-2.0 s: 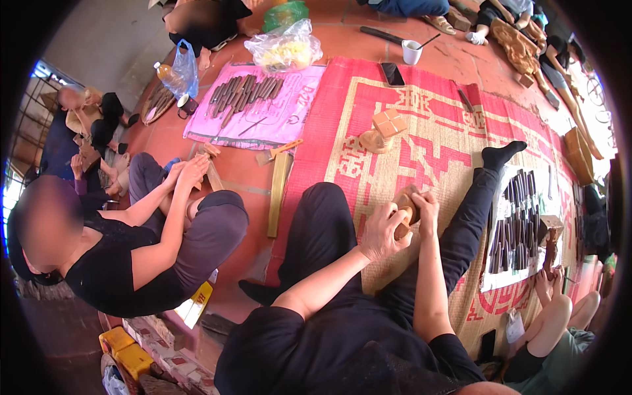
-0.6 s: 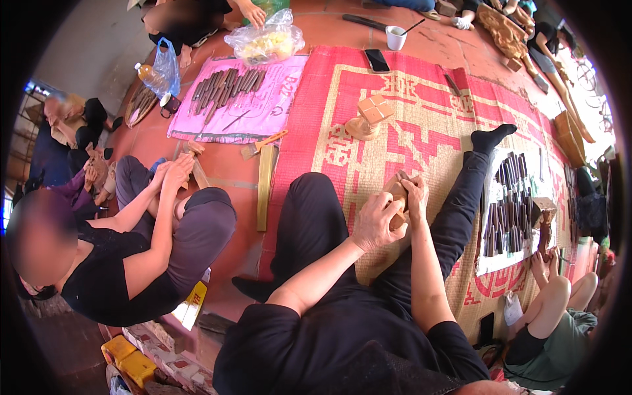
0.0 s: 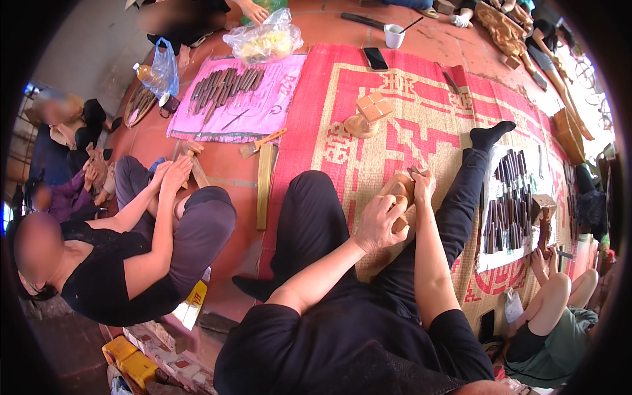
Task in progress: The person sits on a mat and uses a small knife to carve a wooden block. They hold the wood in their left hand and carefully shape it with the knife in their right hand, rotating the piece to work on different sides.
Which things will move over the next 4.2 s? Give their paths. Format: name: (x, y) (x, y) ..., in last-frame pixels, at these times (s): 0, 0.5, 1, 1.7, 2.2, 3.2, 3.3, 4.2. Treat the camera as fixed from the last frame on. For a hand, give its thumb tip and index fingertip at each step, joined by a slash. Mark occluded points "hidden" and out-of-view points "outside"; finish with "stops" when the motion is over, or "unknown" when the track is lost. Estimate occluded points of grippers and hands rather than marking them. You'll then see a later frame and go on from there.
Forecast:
small flat knife blade: (414, 172) (410, 169) (410, 171) (408, 170) (408, 169) (407, 168) (400, 174) (404, 177)

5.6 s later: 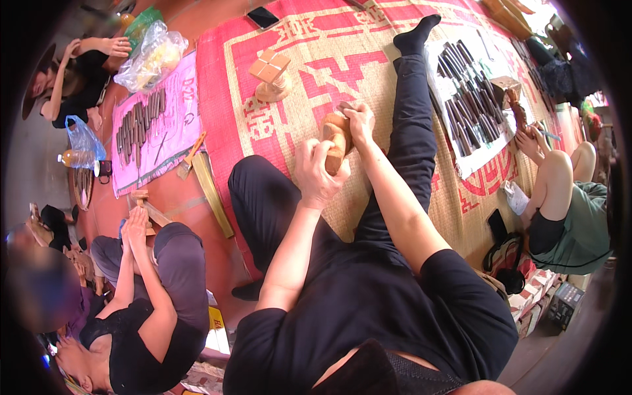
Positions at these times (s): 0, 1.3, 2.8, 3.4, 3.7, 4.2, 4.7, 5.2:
carved wooden block with round base: (336, 140) (338, 142) (337, 136) (322, 132) stops
small flat knife blade: (345, 107) (346, 105) (353, 110) (342, 122) (349, 117) (353, 113) (355, 112) (347, 110)
left hand: (343, 160)/(331, 148) (346, 162)/(334, 149) (342, 149)/(329, 138) (326, 141)/(310, 133) (322, 136)/(307, 130) (328, 135)/(311, 128) stops
right hand: (342, 110)/(347, 112) (345, 109)/(350, 111) (352, 114)/(357, 117) (341, 124)/(345, 128) (344, 120)/(349, 125) (347, 113)/(352, 118) (350, 115)/(356, 118) (343, 115)/(349, 117)

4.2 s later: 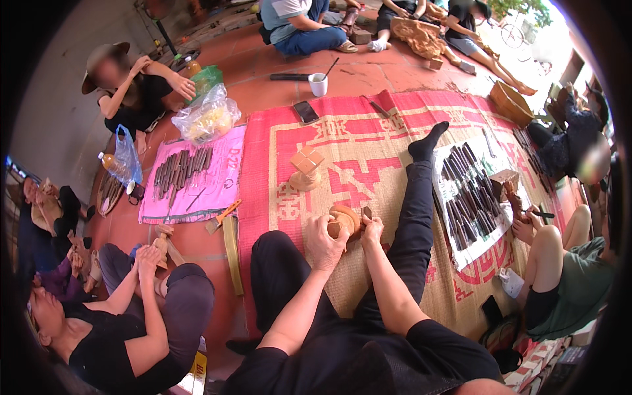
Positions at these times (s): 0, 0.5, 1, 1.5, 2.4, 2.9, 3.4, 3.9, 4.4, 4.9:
carved wooden block with round base: (341, 223) (337, 226) (338, 224) (343, 233) (345, 235) (348, 238) (351, 239) (349, 241) (351, 241) (355, 243)
small flat knife blade: (367, 213) (369, 212) (362, 210) (357, 218) (355, 214) (361, 210) (362, 211) (355, 211) (354, 211) (363, 207)
left hand: (343, 228)/(332, 220) (345, 228)/(333, 221) (345, 230)/(333, 221) (350, 245)/(339, 234) (347, 252)/(337, 240) (348, 254)/(339, 243) (352, 255)/(344, 243) (354, 260)/(346, 247) (360, 261)/(353, 248) (364, 265)/(358, 250)

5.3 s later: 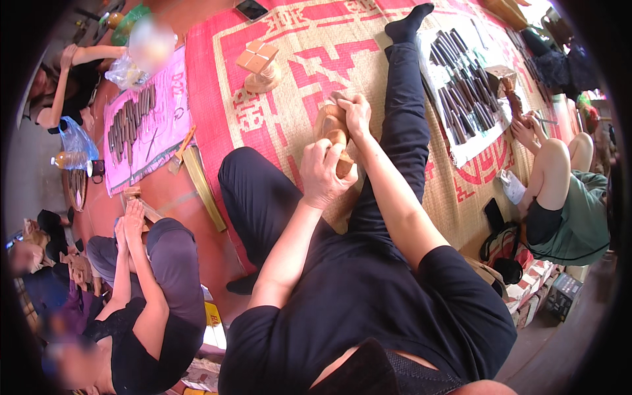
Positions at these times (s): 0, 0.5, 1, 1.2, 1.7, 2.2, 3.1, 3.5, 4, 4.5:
small flat knife blade: (337, 96) (339, 95) (327, 97) (323, 108) (330, 99) (336, 95) (336, 95) (341, 96) (340, 96) (330, 107)
left hand: (348, 165)/(339, 149) (352, 168)/(344, 151) (351, 168)/(344, 153) (352, 168)/(345, 152) (353, 167)/(345, 151) (353, 166)/(346, 149) (352, 168)/(346, 152) (352, 168)/(345, 151) (344, 160)/(335, 145) (335, 159)/(323, 145)

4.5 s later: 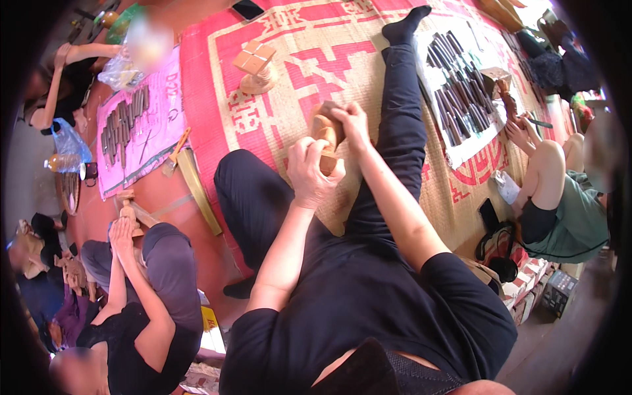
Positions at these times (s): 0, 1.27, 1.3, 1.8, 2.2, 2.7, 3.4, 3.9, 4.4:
small flat knife blade: (330, 107) (325, 104) (322, 105) (321, 106) (332, 102) (331, 104) (333, 98) (344, 97) (329, 101)
left hand: (337, 159)/(325, 145) (329, 149)/(314, 136) (329, 148)/(314, 135) (328, 146)/(314, 134) (327, 148)/(313, 135) (324, 147)/(310, 134) (329, 145)/(315, 133) (330, 148)/(316, 135) (323, 144)/(310, 132)

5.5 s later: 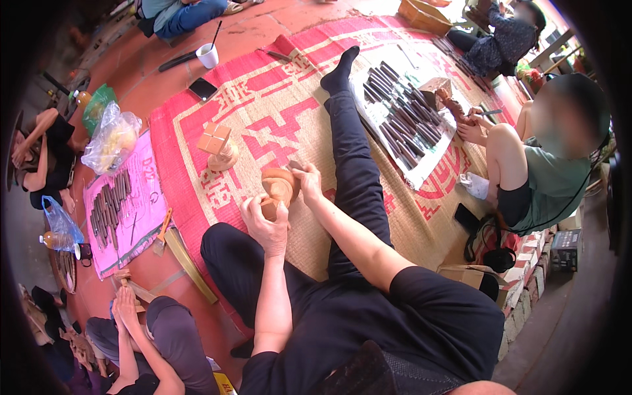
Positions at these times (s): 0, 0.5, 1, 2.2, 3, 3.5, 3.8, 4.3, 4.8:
left hand: (278, 205)/(263, 199) (276, 203)/(261, 199) (283, 205)/(266, 199) (266, 202)/(250, 200) stops

